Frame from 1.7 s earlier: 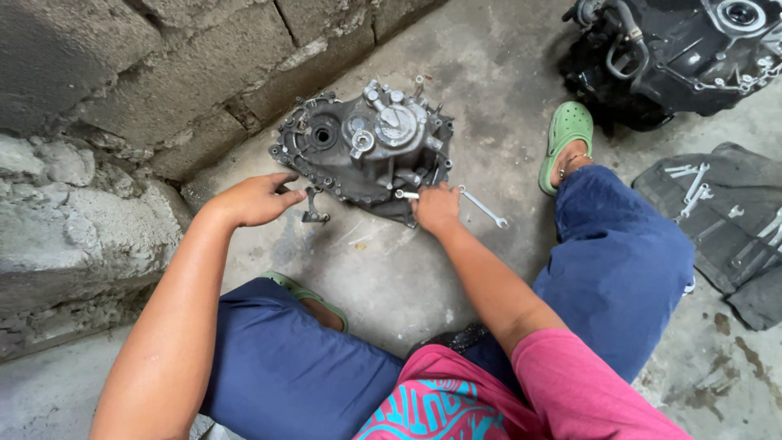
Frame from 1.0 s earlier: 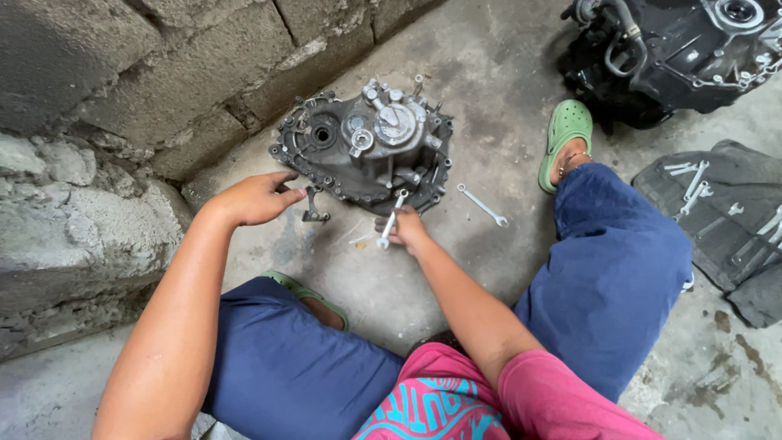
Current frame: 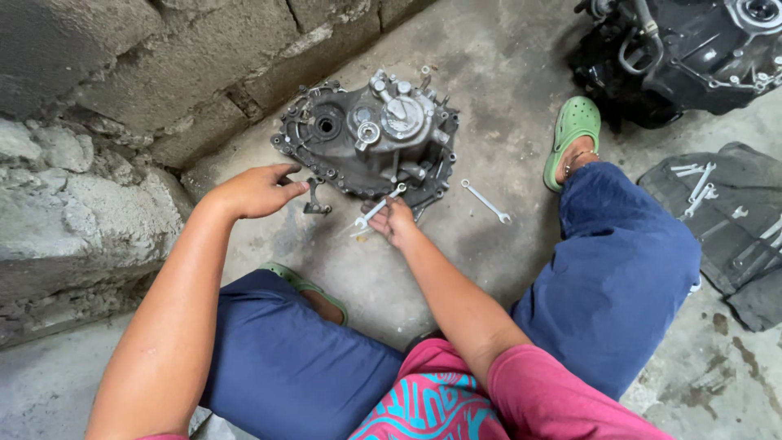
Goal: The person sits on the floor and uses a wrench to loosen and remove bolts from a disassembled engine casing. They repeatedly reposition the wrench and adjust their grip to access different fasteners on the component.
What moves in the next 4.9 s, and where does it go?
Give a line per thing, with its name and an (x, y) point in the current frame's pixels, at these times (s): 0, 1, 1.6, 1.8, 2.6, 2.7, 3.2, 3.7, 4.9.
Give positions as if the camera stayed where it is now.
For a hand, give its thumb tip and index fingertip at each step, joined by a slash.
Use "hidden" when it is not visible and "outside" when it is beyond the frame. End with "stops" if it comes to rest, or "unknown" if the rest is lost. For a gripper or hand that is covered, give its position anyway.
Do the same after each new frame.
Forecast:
silver combination wrench: (380, 205) (422, 199) (392, 207) (409, 214) (400, 212) (393, 209) (420, 198) (418, 208) (417, 216)
left hand: (306, 187)/(299, 167) (307, 185)/(299, 166) (306, 183)/(298, 163) (307, 184)/(302, 165) (306, 183)/(300, 165) (304, 184)/(296, 163) (307, 184)/(302, 165) (308, 182)/(302, 165) (390, 214)/(374, 192)
right hand: (382, 187)/(375, 187) (417, 197)/(424, 197) (391, 193)/(379, 197) (400, 203)/(395, 209) (393, 197)/(386, 203) (393, 195)/(381, 199) (415, 197)/(420, 199) (410, 198)/(411, 201) (402, 202)/(399, 212)

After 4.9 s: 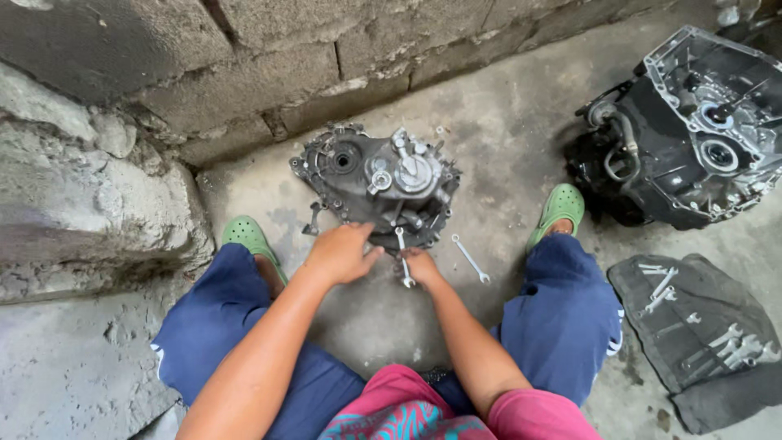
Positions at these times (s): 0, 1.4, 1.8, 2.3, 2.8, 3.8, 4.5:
silver combination wrench: (403, 257) (383, 245) (417, 233) (387, 257) (421, 238) (382, 254) (392, 261)
left hand: (380, 252)/(370, 229) (381, 258)/(376, 223) (368, 249)/(359, 217) (372, 257)/(365, 224) stops
right hand: (393, 241)/(388, 249) (378, 233)/(367, 238) (413, 235)/(423, 234) (386, 244)/(373, 253) (414, 244)/(422, 242) (382, 240)/(368, 246) (390, 250)/(390, 250)

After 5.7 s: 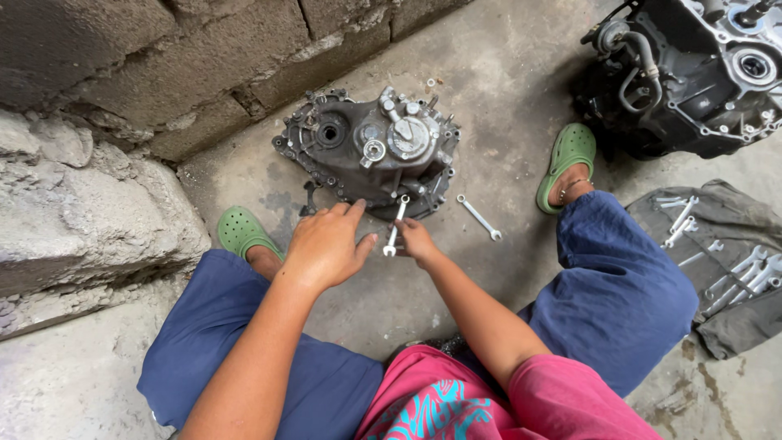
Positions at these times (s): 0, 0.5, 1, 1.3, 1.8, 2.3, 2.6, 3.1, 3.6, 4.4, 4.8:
silver combination wrench: (397, 225) (388, 219) (424, 207) (398, 229) (381, 221) (428, 202) (400, 231) (411, 224) (420, 212) (405, 228) (421, 203)
right hand: (396, 218)/(389, 224) (387, 216)/(377, 221) (425, 212)/(431, 207) (395, 221)/(392, 221) (384, 212)/(374, 206) (432, 207)/(437, 203) (400, 221)/(402, 221) (407, 212)/(411, 215) (421, 212)/(428, 208) (398, 223)/(398, 220) (419, 206)/(426, 201)

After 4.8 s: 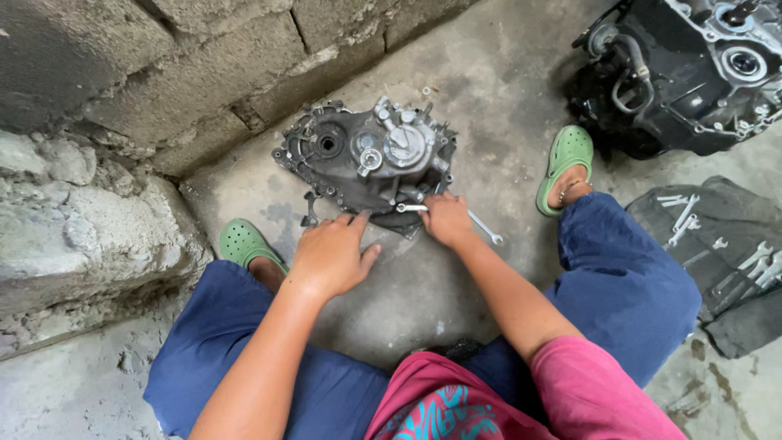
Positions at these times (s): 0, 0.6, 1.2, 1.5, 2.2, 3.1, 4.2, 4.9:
silver combination wrench: (422, 209) (387, 230) (424, 209) (415, 218) (393, 231) (417, 225) (423, 208) (386, 228)
right hand: (419, 212)/(426, 207) (388, 221)/(378, 223) (428, 207)/(430, 202) (414, 212)/(418, 209) (390, 221)/(386, 224) (419, 232)/(427, 226) (428, 208)/(434, 201) (389, 217)/(377, 224)

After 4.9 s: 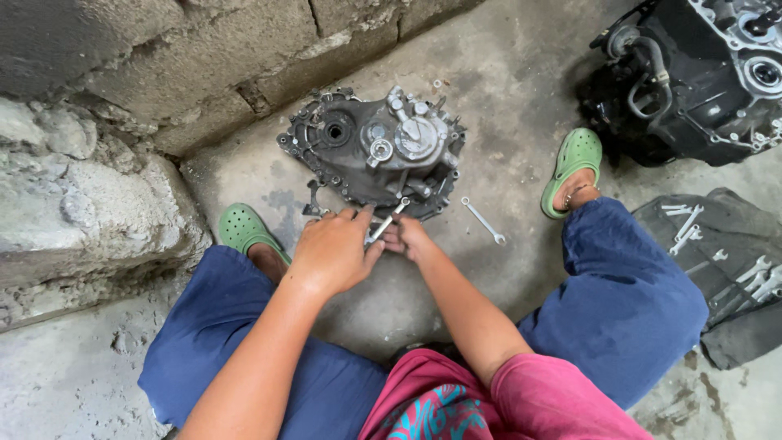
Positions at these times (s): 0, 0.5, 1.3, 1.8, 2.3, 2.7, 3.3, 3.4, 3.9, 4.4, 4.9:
silver combination wrench: (387, 221) (427, 201) (384, 218) (412, 229) (412, 227) (387, 223) (387, 215) (388, 218) (425, 205) (388, 220) (428, 202)
right hand: (390, 210)/(378, 216) (429, 205)/(435, 198) (389, 206)/(378, 207) (402, 215)/(402, 218) (407, 219)/(407, 223) (388, 213)/(385, 214) (389, 205)/(381, 207) (388, 200)/(382, 206) (426, 210)/(434, 211) (396, 201)/(383, 205) (417, 204)/(437, 206)

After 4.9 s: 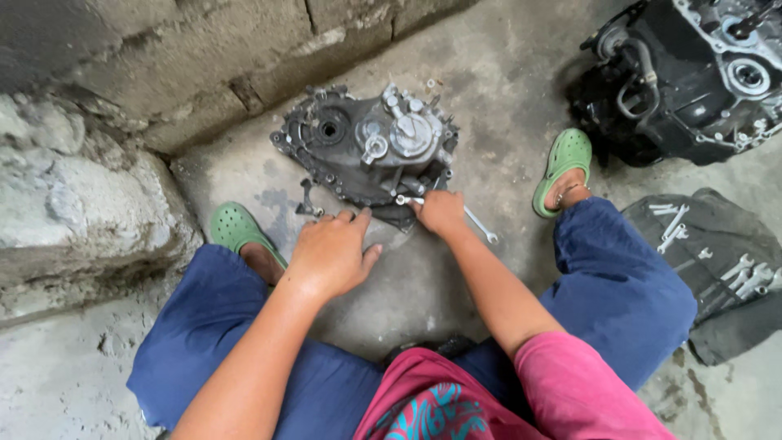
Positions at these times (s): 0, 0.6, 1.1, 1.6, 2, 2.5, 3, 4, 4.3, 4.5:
silver combination wrench: (422, 202) (383, 223) (424, 202) (392, 226) (392, 224) (408, 226) (392, 225) (419, 212) stops
left hand: (377, 250)/(364, 210) (375, 251)/(365, 214) (378, 251)/(364, 217) (377, 250)/(367, 212) (379, 250)/(367, 211) (379, 249)/(366, 211) (379, 249)/(366, 210) (376, 255)/(363, 216) (384, 231)/(381, 218) (404, 218)/(406, 207)
right hand: (411, 203)/(431, 206) (391, 205)/(377, 210) (414, 203)/(425, 202) (391, 209)/(384, 216) (388, 205)/(378, 211) (400, 210)/(402, 217) (392, 208)/(383, 212) (398, 213)/(403, 195) stops

